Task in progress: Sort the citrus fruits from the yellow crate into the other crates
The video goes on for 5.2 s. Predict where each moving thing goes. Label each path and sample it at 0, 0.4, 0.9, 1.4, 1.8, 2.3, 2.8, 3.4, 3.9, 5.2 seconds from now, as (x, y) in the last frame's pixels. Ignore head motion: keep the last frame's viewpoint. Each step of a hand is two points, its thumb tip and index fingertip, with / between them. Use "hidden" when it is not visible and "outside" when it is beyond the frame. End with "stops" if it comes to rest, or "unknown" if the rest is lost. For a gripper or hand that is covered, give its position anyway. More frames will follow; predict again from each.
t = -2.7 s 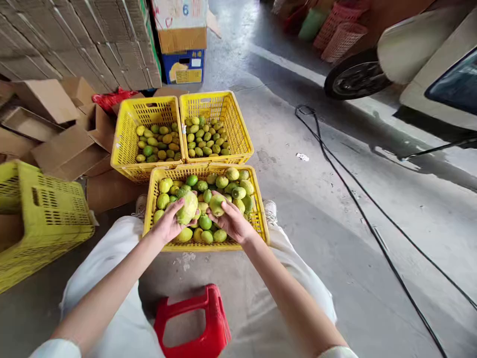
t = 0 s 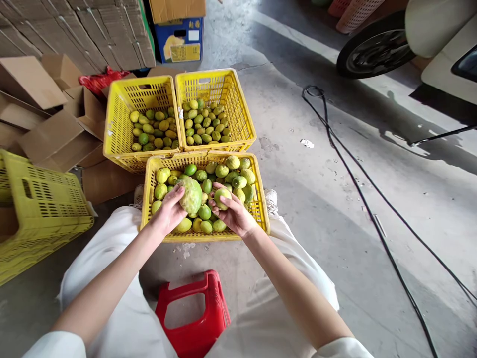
left hand: (187, 186)/(190, 175) (188, 187)/(192, 179) (195, 192)/(196, 178) (198, 201)/(197, 176) (190, 189)/(192, 177) (188, 187)/(186, 183) (185, 184)/(188, 184) (185, 186)/(190, 179) (185, 185)/(192, 185) (191, 189)/(196, 184)
right hand: (218, 196)/(217, 188) (228, 193)/(216, 186) (220, 198)/(221, 190) (219, 196)/(216, 190) (226, 193)/(217, 185) (219, 198)/(221, 192) (220, 192)/(216, 186) (224, 193)/(219, 183) (218, 194)/(217, 186) (221, 191)/(215, 187)

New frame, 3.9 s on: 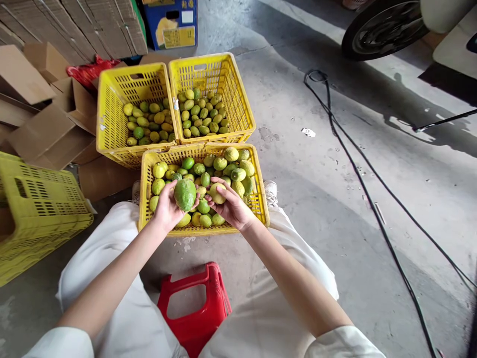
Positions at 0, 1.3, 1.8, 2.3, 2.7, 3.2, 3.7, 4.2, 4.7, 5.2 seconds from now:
left hand: (181, 180)/(188, 179) (187, 184)/(192, 179) (196, 191)/(197, 180) (178, 180)/(184, 173) (179, 180)/(183, 171) (177, 178)/(182, 172) (176, 183)/(187, 174) (191, 187)/(191, 173) (185, 184)/(190, 174) (179, 182)/(189, 175)
right hand: (215, 188)/(214, 180) (218, 185)/(213, 180) (228, 180)/(218, 181) (219, 181)/(218, 183) (221, 180)/(215, 182) (217, 187)/(219, 183) (219, 183)/(215, 179) (221, 182)/(214, 182) (218, 189)/(222, 182) (222, 185)/(216, 177)

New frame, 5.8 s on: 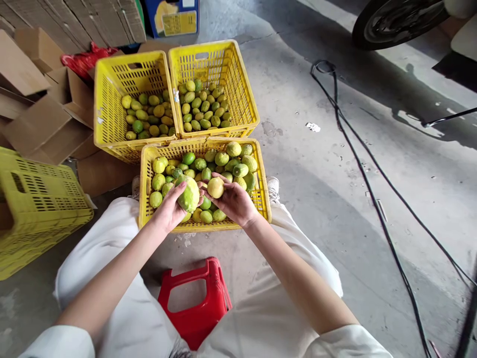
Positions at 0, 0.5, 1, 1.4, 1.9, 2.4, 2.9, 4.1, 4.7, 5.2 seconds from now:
left hand: (187, 180)/(191, 178) (193, 185)/(195, 175) (180, 177)/(186, 168) (191, 181)/(190, 177) (179, 176)/(185, 171) (176, 178)/(184, 169) (183, 176)/(189, 172) (192, 183)/(191, 176) (187, 177)/(189, 170) (181, 177)/(190, 171)
right hand: (221, 183)/(215, 175) (211, 189)/(210, 186) (219, 184)/(211, 174) (217, 184)/(216, 182) (220, 179)/(215, 175) (227, 179)/(220, 174) (217, 187)/(218, 176) (215, 182)/(213, 182) (221, 178)/(216, 174) (223, 175)/(216, 177)

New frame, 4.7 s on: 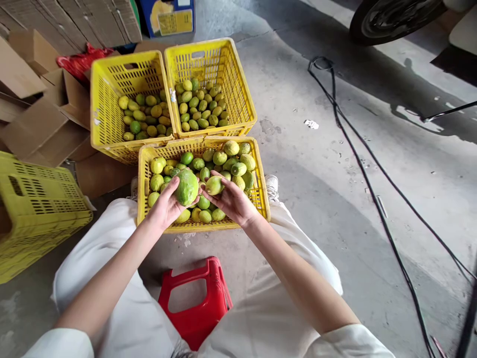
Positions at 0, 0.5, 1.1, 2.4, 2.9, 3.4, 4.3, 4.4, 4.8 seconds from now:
large bumpy green lemon: (186, 187) (186, 189) (184, 193) (182, 192) (185, 191) (185, 185) (181, 202) (181, 203) (171, 207)
small pale yellow lemon: (214, 185) (218, 188) (221, 189) (223, 191) (222, 188) (218, 184) (227, 196) (223, 197) (207, 178)
left hand: (184, 177)/(187, 170) (178, 177)/(187, 171) (181, 177)/(188, 176) (183, 178)/(183, 175) (187, 182)/(187, 173) (176, 178)/(183, 168) (178, 189)/(182, 191) (178, 190)/(181, 192) (169, 194)/(170, 196)
right hand: (218, 177)/(213, 173) (220, 175)/(213, 177) (218, 179)/(215, 178) (217, 184)/(217, 182) (217, 184)/(218, 180) (224, 178)/(215, 172) (225, 187)/(225, 186) (219, 187)/(222, 187) (201, 166)/(206, 171)

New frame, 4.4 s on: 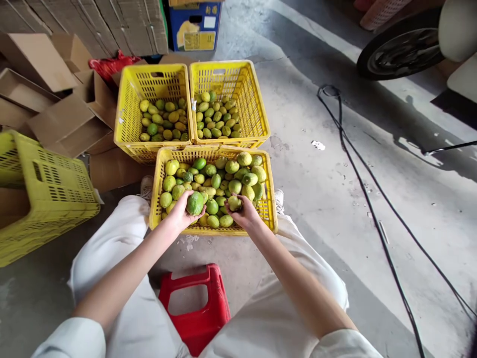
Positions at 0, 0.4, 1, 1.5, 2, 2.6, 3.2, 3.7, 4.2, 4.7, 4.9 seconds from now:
large bumpy green lemon: (195, 204) (186, 206) (186, 206) (176, 167) hidden hidden hidden hidden hidden hidden hidden
small pale yellow lemon: (234, 203) (221, 184) hidden hidden hidden hidden hidden hidden hidden hidden hidden
smooth yellow-green lemon: hidden (202, 197) (202, 197) (202, 197) (202, 197) (200, 194) (197, 181) (207, 182) (210, 186) (214, 186) (219, 193)
mottled green and yellow lemon: (250, 179) (250, 179) (250, 179) (250, 179) (250, 179) (248, 176) (240, 192) (243, 189) (243, 191) (240, 189) (244, 194)
left hand: (193, 191)/(196, 194) (185, 194)/(186, 196) (185, 193)/(186, 194) (173, 158)/(172, 156) unknown
right hand: (232, 193)/(234, 194) (216, 171)/(221, 176) (246, 148)/(239, 149) (236, 198)/(231, 191) (255, 191)/(250, 182) (243, 182)/(245, 170) (247, 183)/(238, 177) (238, 182)/(237, 179) (245, 184)/(241, 176) (248, 186)/(236, 175) (242, 191)/(235, 180)

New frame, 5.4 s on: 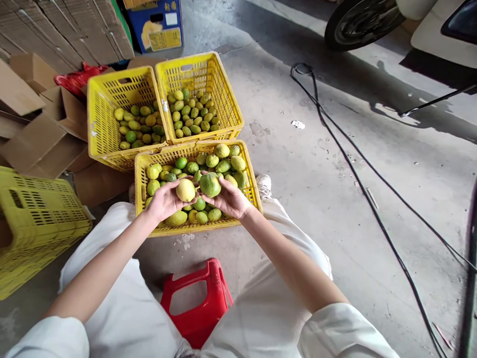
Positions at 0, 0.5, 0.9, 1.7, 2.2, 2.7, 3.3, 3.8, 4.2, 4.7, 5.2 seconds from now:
smooth yellow-green lemon: (186, 190) (182, 180) (183, 183) (185, 185) (186, 183) (185, 184) (183, 187) (186, 187) (177, 190) (181, 188) (181, 187)
mottled green and yellow lemon: (210, 185) (213, 181) (218, 179) (216, 183) (216, 182) (213, 180) (213, 182) (213, 188) (216, 187) stops
left hand: (182, 181)/(189, 178) (174, 168)/(185, 169) (187, 175)/(188, 173) (188, 178)/(190, 173) (190, 176)/(191, 172) (182, 176)/(185, 171) (183, 173)/(186, 176) (186, 177)/(188, 175) (178, 176)/(180, 177) (187, 177)/(187, 178) (178, 178)/(181, 175)
right hand: (215, 180)/(205, 174) (219, 171)/(211, 169) (219, 170)/(215, 169) (216, 174)/(214, 170) (216, 174)/(211, 169) (218, 171)/(215, 167) (217, 171)/(211, 171) (212, 177)/(209, 176) (207, 182)/(209, 177) (213, 179)/(218, 177) (216, 177)/(215, 177)

